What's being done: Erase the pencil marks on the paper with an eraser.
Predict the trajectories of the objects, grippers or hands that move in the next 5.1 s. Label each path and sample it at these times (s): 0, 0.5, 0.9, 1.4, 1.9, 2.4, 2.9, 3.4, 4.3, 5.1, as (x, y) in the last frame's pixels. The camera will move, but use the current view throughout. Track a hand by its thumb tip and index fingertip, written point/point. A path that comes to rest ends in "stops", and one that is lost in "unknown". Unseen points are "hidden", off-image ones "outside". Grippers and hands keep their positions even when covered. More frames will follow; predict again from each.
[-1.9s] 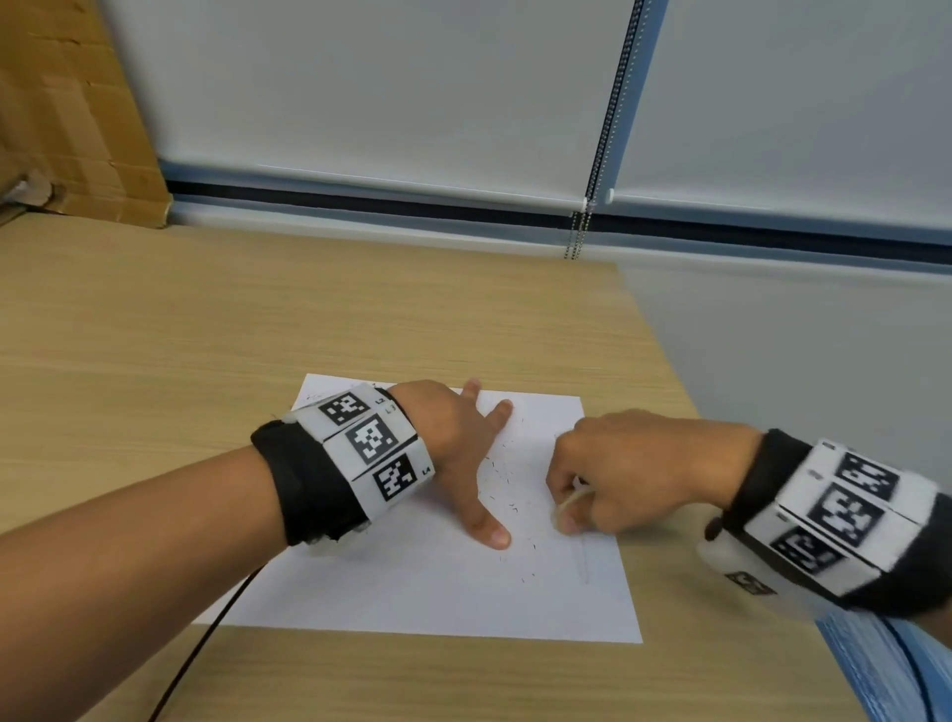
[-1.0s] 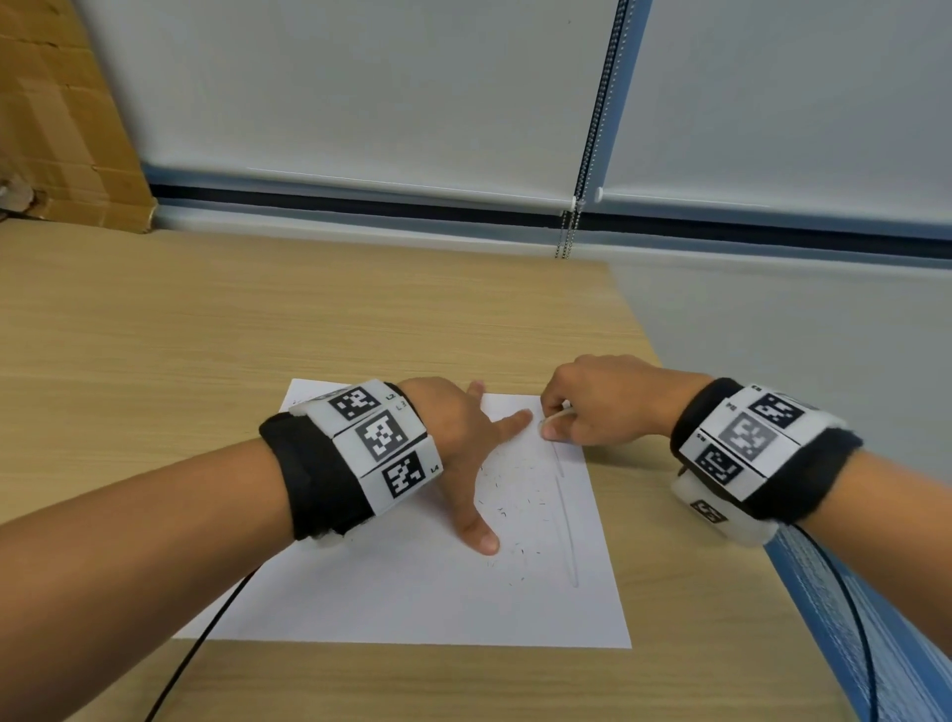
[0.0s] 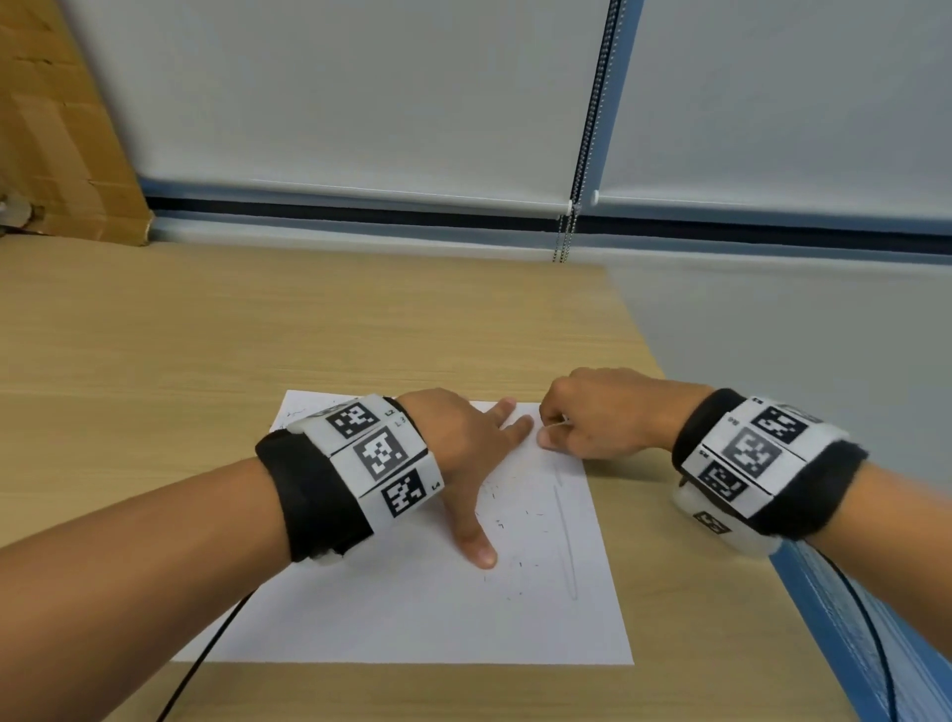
small white eraser: (549, 430) (567, 463) (555, 444) (558, 511) (538, 469) (561, 567) (576, 570) (575, 566) (572, 539) (560, 424)
left hand: (476, 561)/(535, 415) (477, 561)/(539, 419) (473, 564)/(538, 419) (472, 564)/(545, 425) (473, 562)/(539, 435) (470, 561)/(542, 424) (501, 568)/(547, 437) (535, 612)/(548, 445) (542, 618)/(523, 438) (437, 558)/(443, 422)
right hand: (535, 436)/(567, 446) (549, 471)/(587, 472) (540, 451)/(577, 458) (558, 512)/(592, 516) (528, 477)/(550, 480) (561, 558)/(595, 559) (576, 568)/(603, 569) (566, 570)/(598, 572) (564, 550)/(596, 549) (575, 419)/(562, 424)

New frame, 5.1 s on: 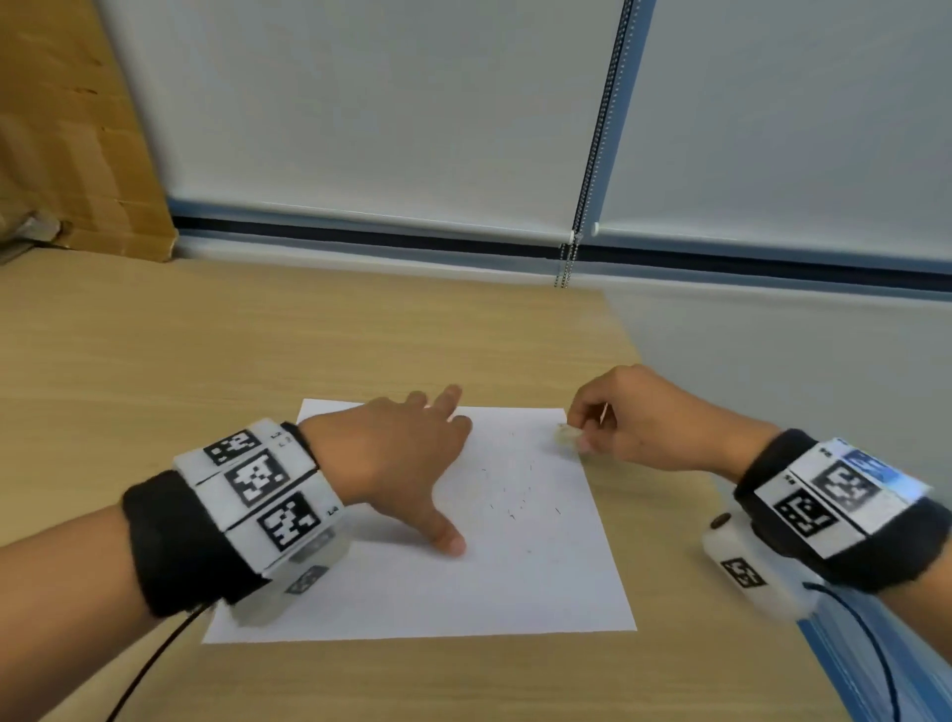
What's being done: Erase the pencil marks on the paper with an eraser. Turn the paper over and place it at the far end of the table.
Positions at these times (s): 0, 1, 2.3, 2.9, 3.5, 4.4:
white sheet of paper: (428, 512) (428, 512) (424, 379) (409, 306) (442, 293) (458, 347)
small white eraser: (568, 435) (584, 400) hidden (571, 394) (536, 372) (504, 351)
dark eraser shavings: (513, 491) (513, 491) (402, 429) (381, 513) stops
left hand: (457, 556)/(459, 432) (300, 523)/(325, 428) (277, 283)/(269, 312) (239, 213)/(244, 244) (341, 204)/(328, 226) (324, 321)/(293, 316)
right hand: (582, 431)/(570, 435) (591, 397)/(591, 392) (591, 290)/(584, 282) (586, 252)/(589, 210) (571, 344)/(577, 347) (499, 351)/(521, 352)

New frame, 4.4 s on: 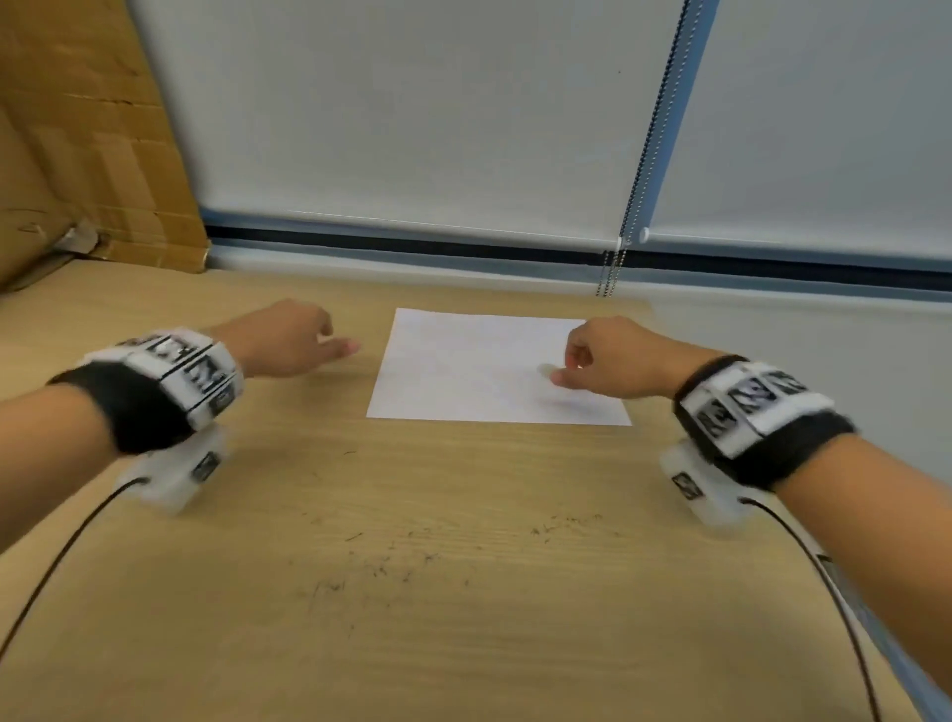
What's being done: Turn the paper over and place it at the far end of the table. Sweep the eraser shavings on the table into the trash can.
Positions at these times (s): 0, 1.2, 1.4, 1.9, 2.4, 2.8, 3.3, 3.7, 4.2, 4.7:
dark eraser shavings: (428, 558) hidden hidden hidden (471, 530) (501, 537) (553, 549) stops

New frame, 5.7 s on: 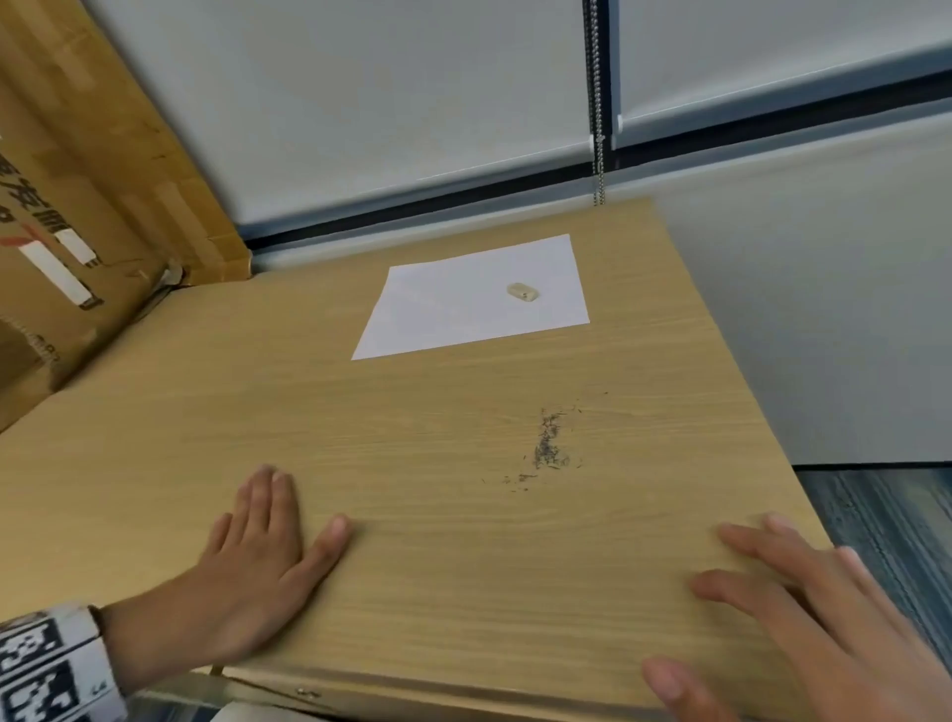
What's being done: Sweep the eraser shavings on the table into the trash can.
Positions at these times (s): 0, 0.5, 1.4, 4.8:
left hand: (359, 513)/(299, 468) (533, 448)/(474, 392) (714, 489)/(665, 388) (592, 388)/(544, 386)
right hand: (653, 675)/(681, 588) (648, 688)/(674, 593) (647, 666)/(673, 610) outside

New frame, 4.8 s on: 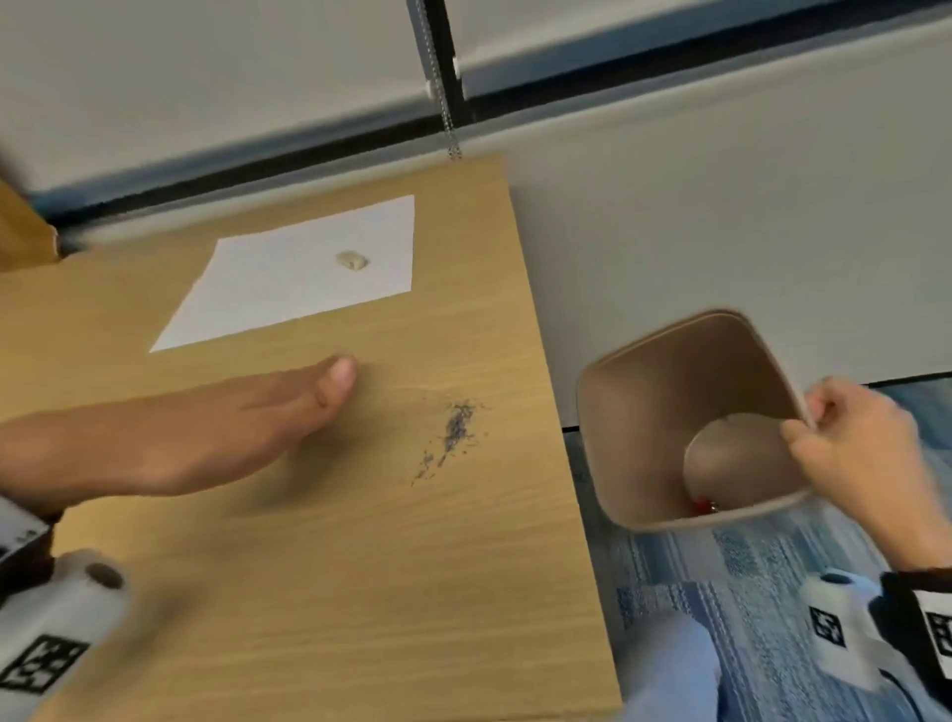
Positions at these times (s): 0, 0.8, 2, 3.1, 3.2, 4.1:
brown plastic trash can: (696, 423) (730, 422) (729, 439) (704, 434) (731, 439) (651, 557)
left hand: (351, 367)/(352, 365) (673, 448)/(537, 380) (214, 525)/(186, 433) (861, 655)/(694, 496) (778, 517)/(668, 414) unknown
right hand: (782, 420)/(811, 433) (834, 384)/(861, 343) (856, 436)/(878, 384) (792, 443)/(836, 431) (823, 440)/(864, 423) (717, 588)/(726, 584)

